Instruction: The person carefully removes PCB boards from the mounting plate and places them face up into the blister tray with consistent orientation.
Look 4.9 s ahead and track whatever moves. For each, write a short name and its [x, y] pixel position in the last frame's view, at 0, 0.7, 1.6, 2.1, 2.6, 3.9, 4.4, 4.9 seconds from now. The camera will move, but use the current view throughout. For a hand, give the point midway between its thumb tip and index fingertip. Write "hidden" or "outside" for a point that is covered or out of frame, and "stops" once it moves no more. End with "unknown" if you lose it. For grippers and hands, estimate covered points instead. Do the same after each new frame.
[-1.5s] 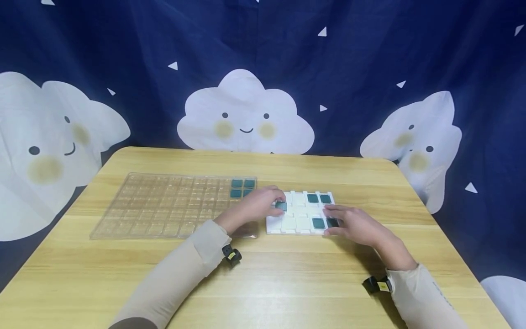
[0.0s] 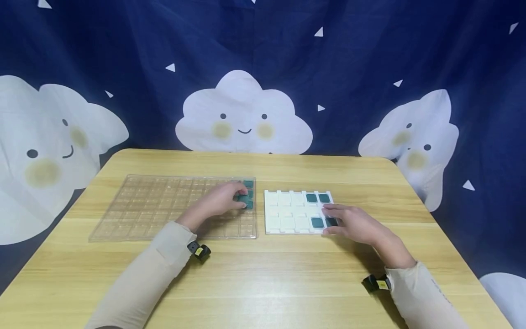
small green square PCB: [243, 199] [236, 202] [234, 204] [234, 204] hidden [234, 205] stops
left hand: [245, 201] [238, 205] [236, 206] [236, 206] [256, 202] [300, 195] [308, 197] [314, 198]

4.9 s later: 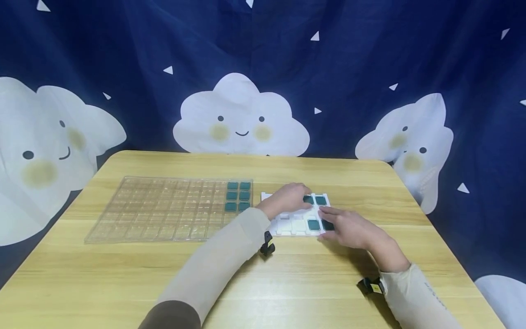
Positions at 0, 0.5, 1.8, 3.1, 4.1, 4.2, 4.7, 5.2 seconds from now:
small green square PCB: [308, 200] [308, 199] [306, 197] [283, 194] [263, 197] [261, 197] [254, 199] [248, 204]
left hand: [311, 200] [310, 201] [308, 198] [285, 195] [264, 199] [263, 199] [256, 200] [250, 206]

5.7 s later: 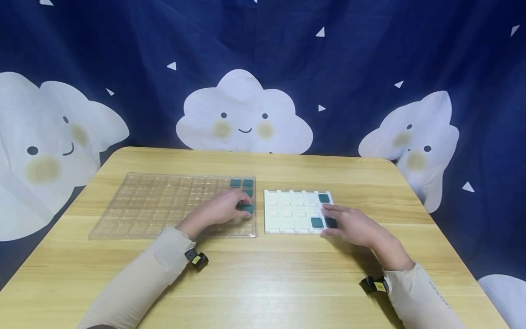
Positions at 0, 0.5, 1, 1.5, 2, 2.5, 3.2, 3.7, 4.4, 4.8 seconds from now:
left hand: [250, 211] [249, 216] [249, 216] [249, 216] [253, 211] [275, 210] [296, 213] [305, 214] [314, 221] [318, 225]

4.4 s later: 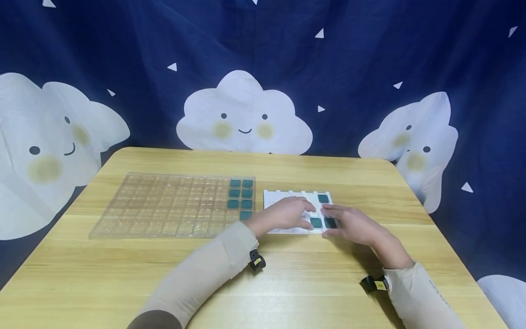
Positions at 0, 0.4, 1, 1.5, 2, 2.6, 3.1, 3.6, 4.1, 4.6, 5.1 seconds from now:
small green square PCB: [316, 223] [316, 223] [316, 222] [317, 222] [317, 222] [307, 218] [299, 218] [292, 217] [285, 216] [280, 214] [273, 211]
left hand: [313, 221] [317, 225] [318, 228] [317, 226] [320, 224] [308, 221] [300, 220] [294, 219] [287, 219] [281, 217] [274, 213]

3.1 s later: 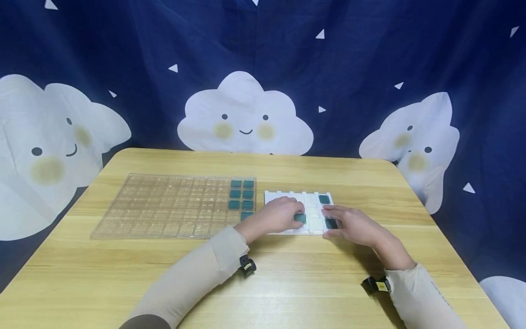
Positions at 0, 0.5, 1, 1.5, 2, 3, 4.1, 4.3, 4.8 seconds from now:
small green square PCB: [300, 218] [292, 218] [286, 216] [281, 215] [274, 211] [251, 210] [233, 215] stops
left hand: [301, 221] [294, 220] [288, 219] [282, 217] [275, 214] [253, 212] [235, 216] stops

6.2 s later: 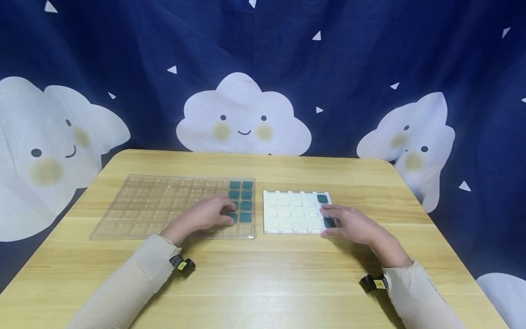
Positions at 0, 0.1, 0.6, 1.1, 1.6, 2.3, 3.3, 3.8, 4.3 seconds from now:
left hand: [233, 217] [233, 217] [238, 213] [263, 211] [285, 209] [306, 205] [321, 199] stops

